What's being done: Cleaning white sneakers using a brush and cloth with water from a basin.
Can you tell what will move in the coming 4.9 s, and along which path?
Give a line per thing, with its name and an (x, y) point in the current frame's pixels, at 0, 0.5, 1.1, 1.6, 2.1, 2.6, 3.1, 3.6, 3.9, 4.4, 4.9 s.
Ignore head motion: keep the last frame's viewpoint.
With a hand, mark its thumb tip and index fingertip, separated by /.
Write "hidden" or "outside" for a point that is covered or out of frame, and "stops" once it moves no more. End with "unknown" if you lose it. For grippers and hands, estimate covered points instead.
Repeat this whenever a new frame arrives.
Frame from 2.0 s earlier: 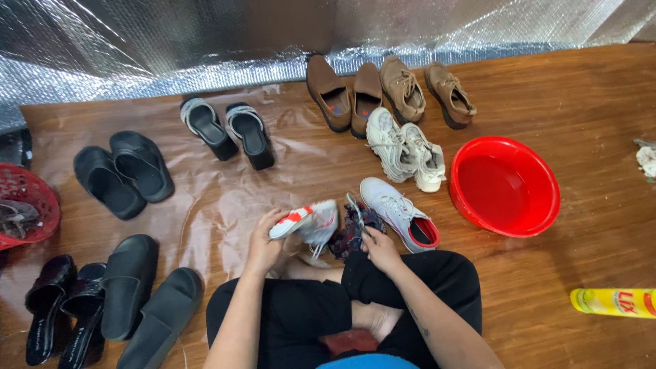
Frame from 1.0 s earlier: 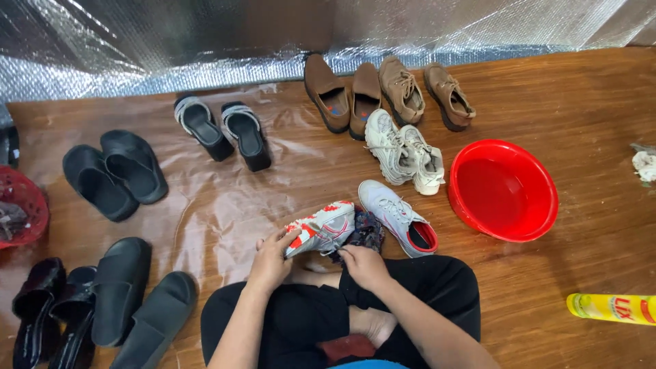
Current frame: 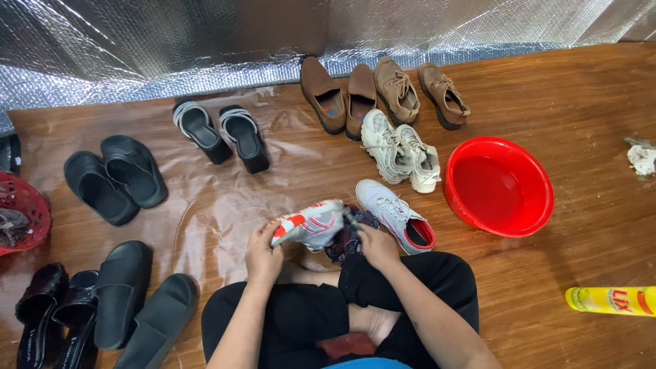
white sneaker with red-patterned sole: (312, 224) (311, 224) (309, 221) (314, 221) (321, 224) (318, 219) (322, 217) stops
small toothbrush-style brush: (354, 221) (347, 223) (343, 218) (344, 220) (357, 213) (355, 211) (362, 208) hidden hidden hidden hidden
left hand: (277, 248)/(281, 225) (305, 252)/(311, 240) (301, 258)/(310, 241) (304, 262)/(311, 243) (299, 261)/(309, 243) (292, 259)/(303, 235) (297, 255)/(308, 235) (299, 254)/(310, 235) (297, 257)/(311, 237) (299, 256)/(310, 239) (299, 251)/(308, 234)
right hand: (361, 234)/(360, 225) (361, 242)/(356, 236) (356, 233)/(355, 228) (358, 234)/(357, 230) (366, 227)/(364, 229) (364, 226)/(363, 227) (368, 221)/(363, 221) (358, 231)/(353, 232) (378, 218)/(375, 223) (374, 221)/(372, 222) (375, 212)/(375, 223)

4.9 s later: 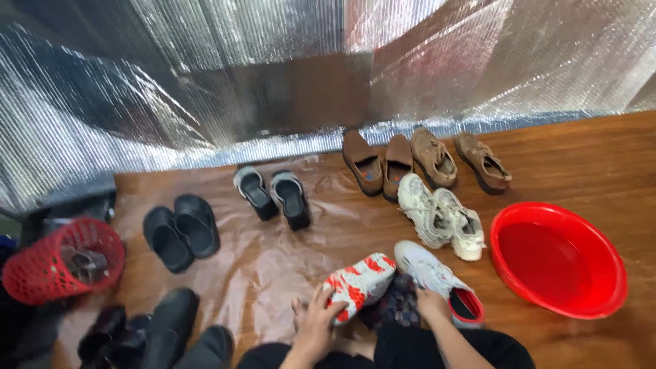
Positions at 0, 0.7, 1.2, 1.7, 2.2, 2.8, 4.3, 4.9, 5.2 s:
small toothbrush-style brush: hidden (384, 290) (393, 281) (404, 274) (402, 281) hidden (396, 277) (386, 263) (385, 267)
left hand: (336, 324)/(345, 306) (336, 320)/(345, 299) (325, 319)/(329, 290) (325, 317)/(331, 294) (322, 316)/(326, 293) (325, 314)/(325, 290) (330, 312)/(319, 295) (333, 319)/(326, 298) (333, 316)/(327, 296)
right hand: (417, 287)/(417, 299) (394, 300)/(393, 297) (406, 299)/(407, 296) (415, 291)/(417, 299) (409, 297)/(409, 299) (399, 298)/(401, 308) (405, 297)/(403, 285) (398, 296)/(396, 283) (392, 312)/(384, 301)

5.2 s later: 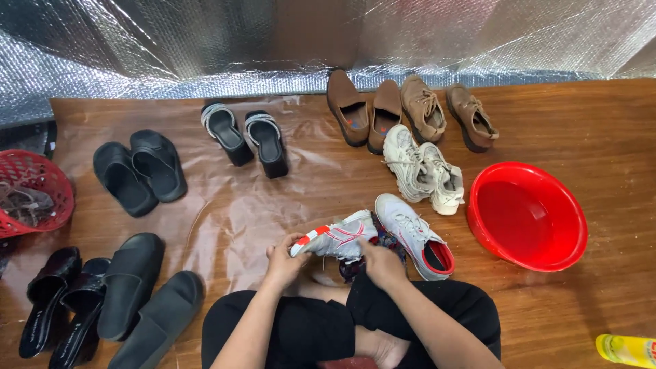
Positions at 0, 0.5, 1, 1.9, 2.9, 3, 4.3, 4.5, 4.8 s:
small toothbrush-style brush: (363, 213) (359, 219) (418, 213) (461, 228) hidden hidden hidden hidden hidden
right hand: (367, 254)/(360, 244) (373, 245)/(370, 233) (403, 230)/(412, 224) (454, 246)/(461, 239) (504, 337)/(486, 330) (483, 345)/(492, 331) unknown

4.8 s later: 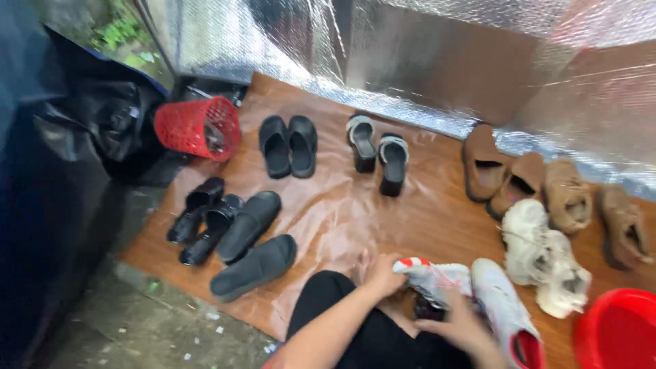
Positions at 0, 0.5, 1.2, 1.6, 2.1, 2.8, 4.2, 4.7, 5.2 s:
dark checkered cloth: (430, 306) (454, 305) (448, 306) (459, 307) (465, 316) (518, 310) outside outside (444, 356)
left hand: (403, 274)/(402, 260) (405, 269)/(402, 251) (409, 266)/(405, 252) (409, 269)/(404, 253) (410, 277)/(405, 261) (410, 289)/(401, 268) (481, 333)/(491, 326) (412, 312)/(438, 323) (387, 361)/(393, 363)
right hand: (424, 326)/(449, 281) (442, 324)/(447, 320) (450, 312)/(487, 296) (486, 308)/(490, 309) (504, 318)/(502, 323) (557, 292)/(549, 281) outside/(597, 335) outside outside

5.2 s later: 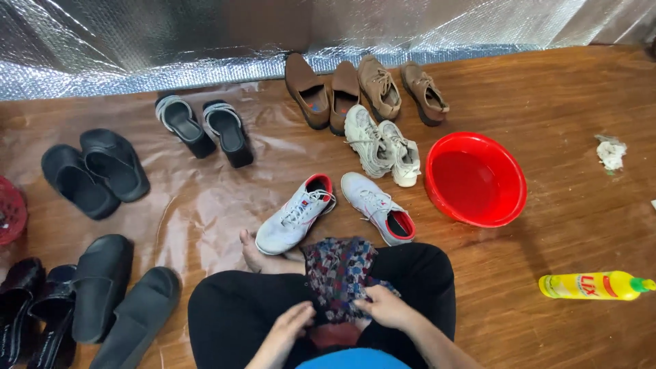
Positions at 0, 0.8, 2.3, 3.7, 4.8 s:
dark checkered cloth: (340, 277) (353, 272) (332, 244) (344, 256) (322, 239)
left hand: (305, 312)/(313, 309) (311, 282)/(332, 282) (255, 227)/(264, 223) (317, 240)/(310, 225) (337, 265)/(326, 237)
right hand: (359, 306)/(360, 310) (381, 271)/(365, 254) (401, 225)/(388, 185) (353, 258)/(347, 246) (329, 293)/(325, 244)

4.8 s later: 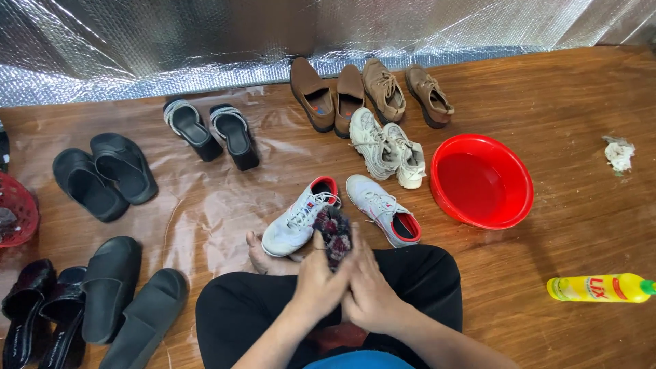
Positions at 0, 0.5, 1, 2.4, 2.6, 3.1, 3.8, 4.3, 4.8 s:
white sneaker with red-patterned sole: (298, 218) (298, 218) (308, 214) (316, 224) (313, 223) (320, 224) (321, 222) (324, 233) (317, 238)
dark checkered cloth: (334, 234) (357, 294) (400, 252) (338, 227) (316, 235) (321, 238) (317, 237) (358, 237) (335, 243)
left hand: (349, 260)/(338, 233) (366, 265)/(355, 246) (298, 264)/(288, 234) (302, 237)/(292, 248) (301, 252)/(292, 239) (303, 260)/(296, 240) (298, 266)/(295, 244) (306, 273)/(306, 253) (302, 279)/(303, 264)
right hand: (340, 288)/(337, 239) (364, 279)/(346, 260) (401, 229)/(397, 228) (331, 231)/(336, 213) (319, 242)/(311, 219) (323, 240)/(320, 224) (313, 243)/(318, 224) (355, 225)/(364, 219) (343, 242)/(332, 223)

